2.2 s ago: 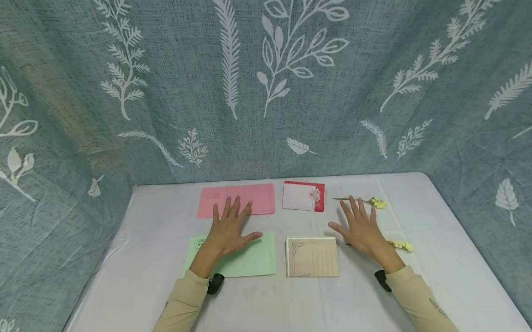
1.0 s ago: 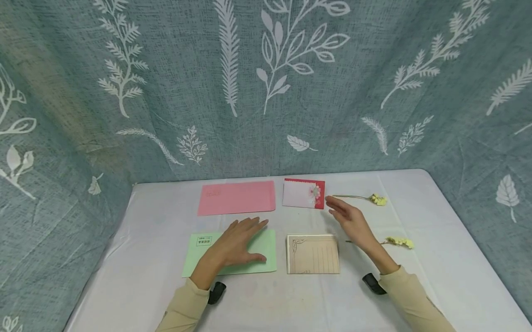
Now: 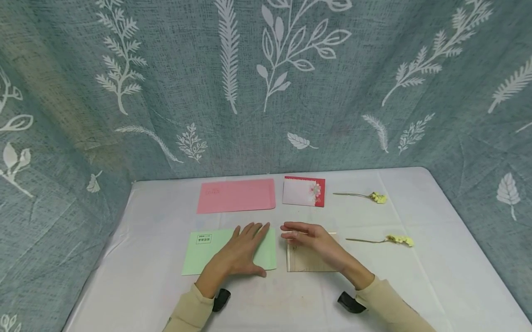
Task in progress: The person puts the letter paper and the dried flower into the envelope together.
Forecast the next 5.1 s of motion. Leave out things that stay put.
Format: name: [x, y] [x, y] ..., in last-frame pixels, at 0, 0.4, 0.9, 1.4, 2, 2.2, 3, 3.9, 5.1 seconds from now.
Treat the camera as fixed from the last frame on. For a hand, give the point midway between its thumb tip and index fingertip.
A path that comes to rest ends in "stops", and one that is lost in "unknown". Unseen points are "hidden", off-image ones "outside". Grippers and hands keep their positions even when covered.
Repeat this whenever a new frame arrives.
right hand: [277, 227] [267, 245] [265, 246] [264, 247] [264, 246] [266, 245] [320, 232] [325, 245] [326, 237]

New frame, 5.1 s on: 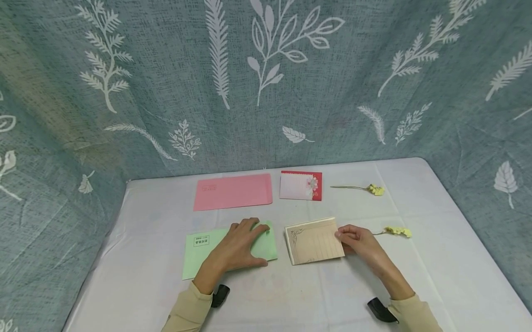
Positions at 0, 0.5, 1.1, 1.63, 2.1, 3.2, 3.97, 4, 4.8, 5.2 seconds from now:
beige lined letter paper: [314, 242] [313, 251] [298, 235] [295, 238] [293, 240] [284, 239] [274, 239] stops
right hand: [323, 232] [319, 232] [307, 226] [306, 230] [305, 231] [294, 232] [280, 227] [280, 227] [269, 233] [264, 234]

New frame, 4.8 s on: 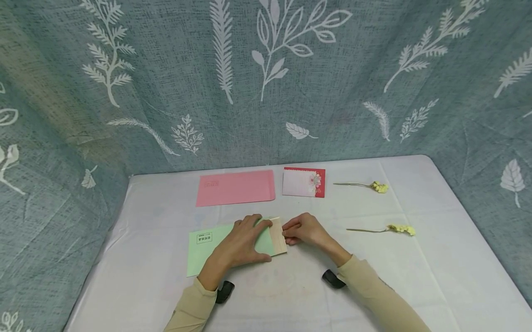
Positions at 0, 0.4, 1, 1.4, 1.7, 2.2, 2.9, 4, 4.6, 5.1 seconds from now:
yellow dried flower with stem: [386, 231] [386, 231] [386, 231] [386, 231] [386, 231] [386, 231] [386, 231] [383, 231] [358, 224] [333, 223]
right hand: [272, 230] [267, 231] [261, 234] [260, 235] [263, 232] [305, 216] [371, 210] [387, 227] [361, 221] [337, 218]

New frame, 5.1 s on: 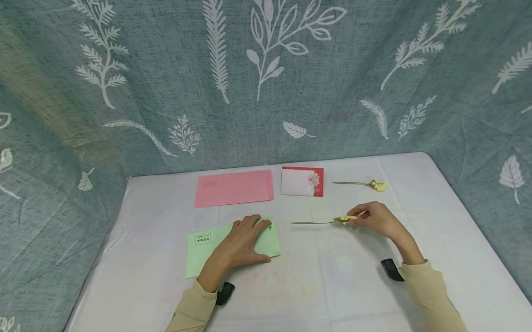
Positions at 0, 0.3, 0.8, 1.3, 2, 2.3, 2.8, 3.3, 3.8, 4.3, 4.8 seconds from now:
yellow dried flower with stem: [331, 222] [321, 224] [308, 223] [304, 218] [282, 227] [276, 230] stops
right hand: [335, 217] [326, 217] [310, 214] [304, 210] [284, 219] [277, 222] [266, 226] [275, 226] [274, 224] [272, 224] [264, 230]

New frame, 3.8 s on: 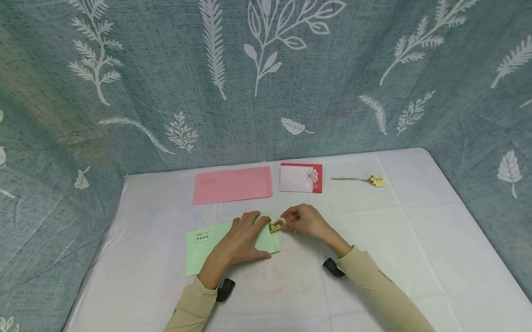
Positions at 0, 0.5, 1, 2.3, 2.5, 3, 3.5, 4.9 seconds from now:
left hand: [261, 236] [261, 236] [261, 236] [264, 236] [264, 234] [255, 204] [253, 184] [256, 185]
right hand: [272, 221] [271, 222] [263, 227] [265, 223] [269, 213] [265, 187] [258, 178] [257, 181]

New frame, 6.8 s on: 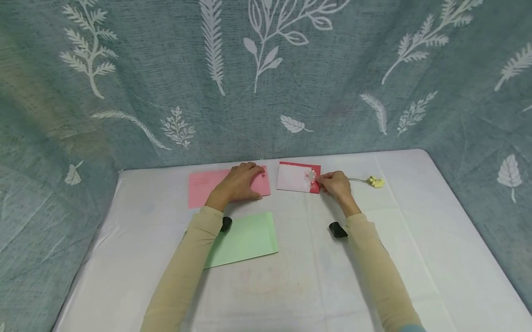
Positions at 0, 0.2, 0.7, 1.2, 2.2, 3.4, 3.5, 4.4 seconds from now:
red and white floral card: [298, 177] [298, 177] [299, 174] [298, 174] [284, 181] [270, 181] stops
right hand: [307, 180] [307, 180] [308, 173] [305, 169] [292, 176] [278, 177] [277, 177] [265, 179]

